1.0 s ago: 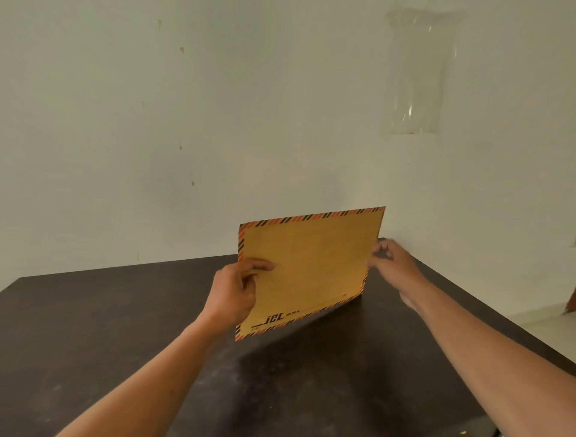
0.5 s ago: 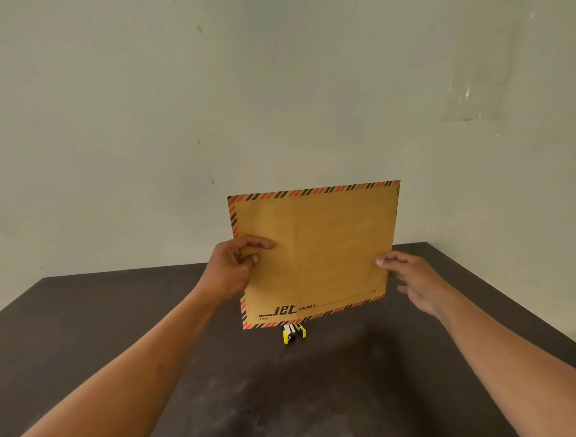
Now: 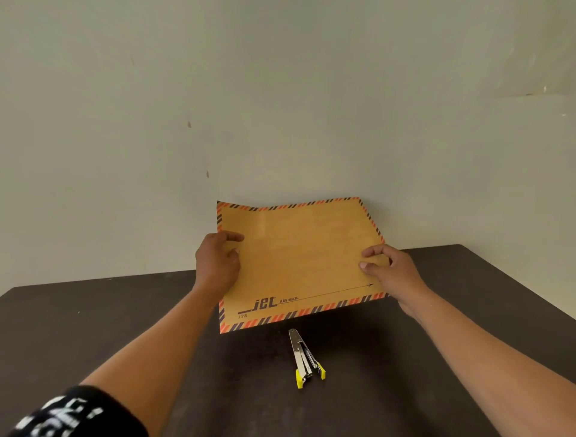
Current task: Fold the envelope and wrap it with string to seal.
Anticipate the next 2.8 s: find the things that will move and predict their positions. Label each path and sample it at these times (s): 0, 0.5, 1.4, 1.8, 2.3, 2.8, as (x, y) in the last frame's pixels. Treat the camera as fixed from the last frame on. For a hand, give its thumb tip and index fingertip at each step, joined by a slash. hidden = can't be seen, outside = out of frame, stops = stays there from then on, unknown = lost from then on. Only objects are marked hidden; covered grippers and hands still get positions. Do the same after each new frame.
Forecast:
brown airmail envelope: (301, 258) (293, 291) (297, 301) (293, 306) stops
yellow and silver stapler: (306, 360) (306, 360) (306, 360) (305, 375) (282, 393) (265, 404)
left hand: (233, 247)/(241, 237) (263, 310)/(252, 295) (263, 346)/(262, 324) (252, 375)/(247, 342) (243, 391)/(238, 352) (287, 428)/(276, 371)
right hand: (359, 264)/(361, 258) (330, 302)/(332, 297) (320, 319)/(316, 323) (306, 362)/(316, 379) (279, 398)/(288, 390) (302, 366)/(300, 342)

